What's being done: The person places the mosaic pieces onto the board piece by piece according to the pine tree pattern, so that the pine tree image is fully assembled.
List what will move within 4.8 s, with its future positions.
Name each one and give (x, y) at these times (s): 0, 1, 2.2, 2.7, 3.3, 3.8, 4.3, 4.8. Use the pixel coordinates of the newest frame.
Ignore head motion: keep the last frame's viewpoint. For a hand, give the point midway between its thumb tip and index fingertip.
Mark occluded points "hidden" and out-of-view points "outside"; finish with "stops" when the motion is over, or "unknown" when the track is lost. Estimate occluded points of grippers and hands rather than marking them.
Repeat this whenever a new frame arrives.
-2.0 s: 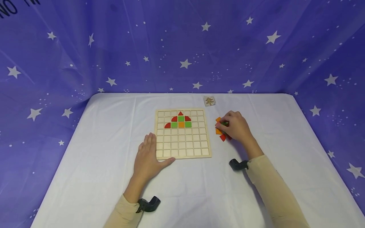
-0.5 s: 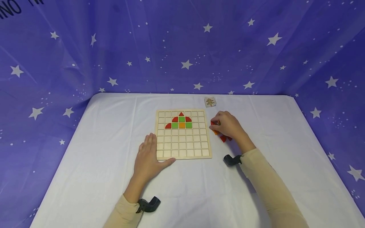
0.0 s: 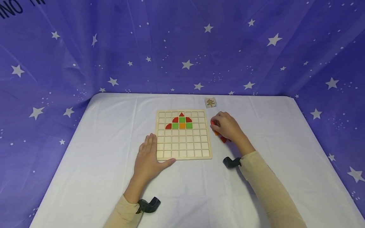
red quarter-circle mosaic piece: (213, 124) (212, 122) (196, 125) stops
right hand: (210, 124) (209, 124) (192, 126) (192, 126) (192, 126) (193, 126) (210, 125) (222, 129)

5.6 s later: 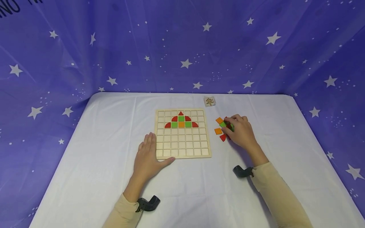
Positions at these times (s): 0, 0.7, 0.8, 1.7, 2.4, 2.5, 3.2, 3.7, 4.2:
red quarter-circle mosaic piece: (229, 125) (229, 124) (229, 124) (228, 125) (228, 123) (228, 123) (220, 120) (190, 126) (176, 130)
right hand: (224, 124) (226, 118) (226, 118) (230, 117) (227, 124) (228, 124) (219, 123) (189, 128) (175, 132)

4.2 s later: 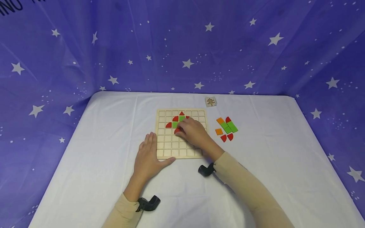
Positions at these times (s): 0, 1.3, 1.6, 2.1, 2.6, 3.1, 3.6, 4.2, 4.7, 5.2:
green square mosaic piece: (234, 130) (234, 130) (234, 130) (234, 130) (234, 130) (234, 130) (235, 130) (237, 131) (238, 133) (240, 135)
right hand: (175, 132) (173, 133) (173, 134) (176, 135) (203, 131) (224, 130) (230, 130) (237, 131) (237, 134) (239, 136)

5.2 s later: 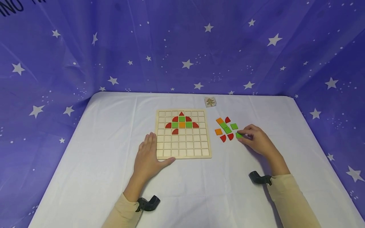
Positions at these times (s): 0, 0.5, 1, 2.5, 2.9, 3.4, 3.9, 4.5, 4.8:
green square mosaic piece: (240, 136) (235, 132) (206, 126) (182, 131) stops
right hand: (238, 136) (234, 134) (205, 128) (179, 132) (179, 133) (179, 133) (182, 132) (228, 120) (230, 118)

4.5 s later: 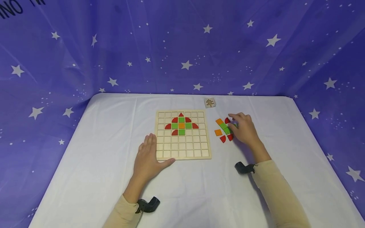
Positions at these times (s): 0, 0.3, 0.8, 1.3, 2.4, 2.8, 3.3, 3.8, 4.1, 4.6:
red quarter-circle mosaic piece: (227, 120) (227, 120) (225, 120) (226, 120) (226, 119) (228, 117) (228, 117) (224, 116) (206, 123) (191, 132)
right hand: (227, 120) (230, 118) (226, 119) (226, 118) (226, 119) (227, 117) (228, 119) (223, 118) (204, 124) (189, 133)

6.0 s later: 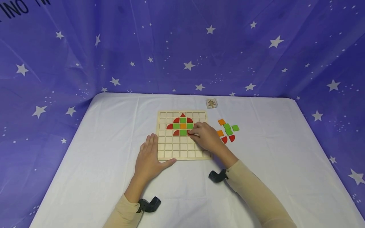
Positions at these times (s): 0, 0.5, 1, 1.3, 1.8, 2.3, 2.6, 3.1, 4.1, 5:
red quarter-circle mosaic piece: (225, 139) (224, 140) (224, 140) (226, 141) (223, 144) (221, 143) (221, 144) (220, 144) (215, 141) (172, 139)
right hand: (188, 136) (209, 137) (222, 144) (224, 144) (220, 146) (220, 146) (221, 145) (219, 146) (215, 143) (171, 140)

